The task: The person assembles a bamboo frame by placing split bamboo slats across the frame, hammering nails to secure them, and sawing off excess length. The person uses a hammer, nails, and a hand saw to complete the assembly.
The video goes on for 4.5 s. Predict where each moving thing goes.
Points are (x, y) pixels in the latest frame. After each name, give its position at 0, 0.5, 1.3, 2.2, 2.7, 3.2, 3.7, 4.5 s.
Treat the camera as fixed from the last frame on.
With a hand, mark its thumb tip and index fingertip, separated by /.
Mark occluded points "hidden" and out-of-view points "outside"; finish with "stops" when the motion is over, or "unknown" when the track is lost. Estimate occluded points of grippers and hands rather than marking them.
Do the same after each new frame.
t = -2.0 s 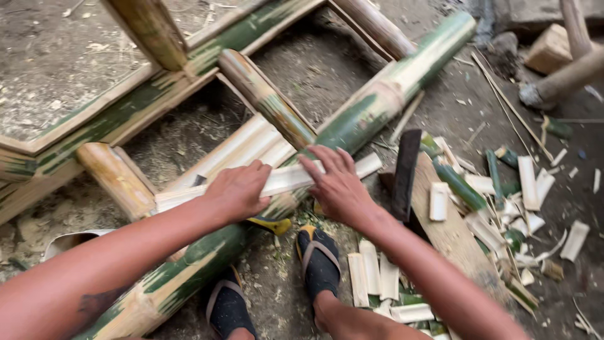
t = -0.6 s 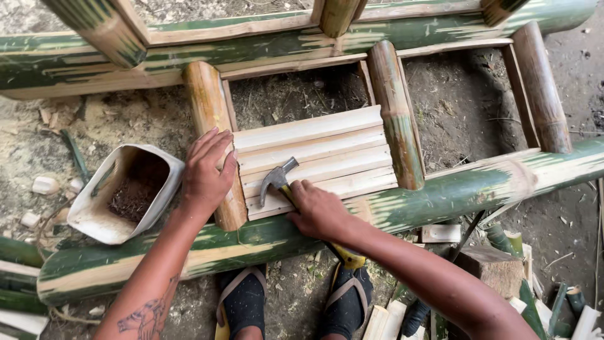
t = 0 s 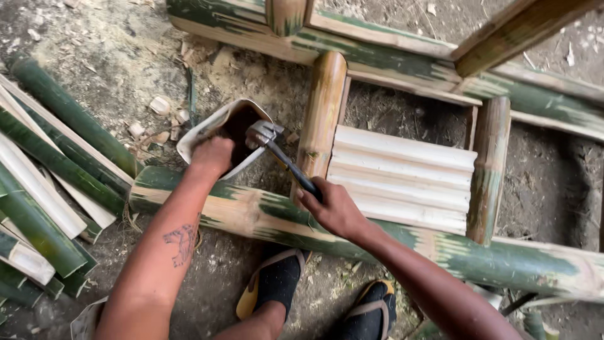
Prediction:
claw hammer with yellow and black handle: (294, 170) (290, 168) (517, 215) (500, 207) (498, 210) (548, 215) (497, 198) (462, 190)
left hand: (227, 159)/(227, 151) (243, 144)/(242, 145) (487, 158)/(484, 155) (458, 141)/(440, 153) (455, 141)/(431, 161) (453, 142)/(429, 161) (457, 141)/(433, 162) (437, 134)/(441, 131)
right hand: (298, 196)/(307, 201) (296, 194)/(302, 195) (504, 233)/(493, 238) (491, 230)/(479, 237) (488, 232)/(473, 240) (534, 238)/(518, 242) (494, 223)/(491, 235) (461, 216)/(457, 234)

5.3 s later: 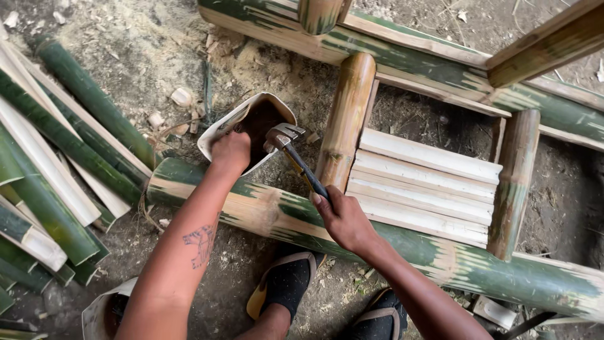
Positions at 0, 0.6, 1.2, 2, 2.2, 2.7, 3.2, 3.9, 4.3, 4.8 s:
claw hammer with yellow and black handle: (305, 170) (358, 171) (406, 183) (424, 180) (441, 174) (451, 173) (410, 170) (406, 213) stops
left hand: (240, 150)/(242, 149) (287, 131)/(284, 127) (366, 140)/(364, 143) (384, 163)/(388, 151) (409, 186)/(409, 154) (407, 186)/(409, 154) (408, 185)/(411, 152) (334, 212)/(336, 203) (180, 236)/(182, 226) (155, 217)/(124, 212)
right hand: (315, 196)/(321, 209) (364, 200)/(363, 217) (404, 202)/(407, 222) (422, 209)/(416, 227) (441, 214)/(431, 223) (442, 201)/(429, 207) (414, 194)/(420, 204) (372, 233)/(374, 221) (190, 268)/(183, 255) (149, 285)/(156, 275)

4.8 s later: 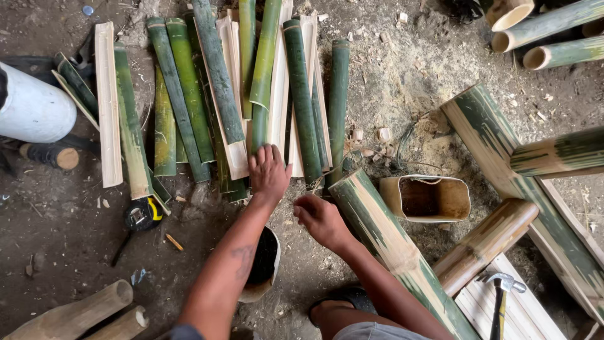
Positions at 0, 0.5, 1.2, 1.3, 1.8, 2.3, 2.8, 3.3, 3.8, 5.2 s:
split bamboo slat with green back: (278, 99) (281, 113) (541, 271) (540, 279) (532, 268) (531, 266) (532, 267) (525, 267) (526, 266) outside
left hand: (286, 166)/(271, 146) (274, 150)/(278, 157) (462, 253)/(461, 238) (482, 245)/(489, 241) (501, 228)/(517, 218) (508, 238)/(506, 223) (561, 299)/(551, 283) (551, 312)/(546, 284) (553, 314)/(554, 284) outside
right hand: (295, 209)/(295, 207) (307, 198)/(309, 193) (571, 294)/outside (598, 314)/outside (573, 323)/(580, 333) (574, 322)/(576, 331) (577, 327)/(579, 336) (570, 325)/(570, 334) outside outside

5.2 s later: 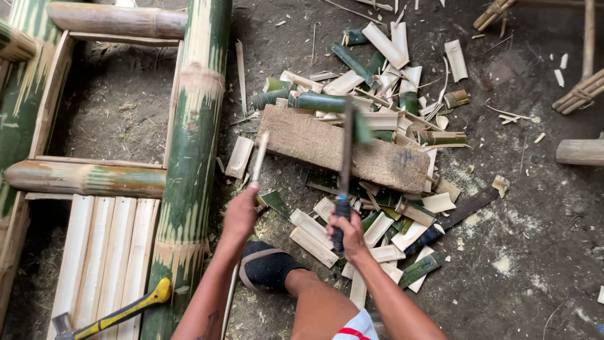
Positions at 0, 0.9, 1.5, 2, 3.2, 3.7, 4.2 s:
split bamboo slat with green back: (244, 222) (301, 168) (297, 177) (290, 165) (313, 168) (291, 158) (261, 188)
machete with dark wrapped handle: (346, 165) (309, 119) (312, 139) (295, 115) (333, 94) (300, 103) (307, 121)
left hand: (254, 181)/(257, 206) (312, 147)/(304, 174) (285, 214)/(283, 209) (276, 203)/(276, 204) (277, 214)/(276, 208) (276, 197)/(276, 200) (270, 190)/(262, 198)
right hand: (330, 216)/(330, 210) (323, 178)/(330, 169) (319, 182)/(327, 171) (310, 171)/(317, 162) (323, 174)/(332, 165) (315, 172)/(322, 166) (315, 176)/(332, 153)

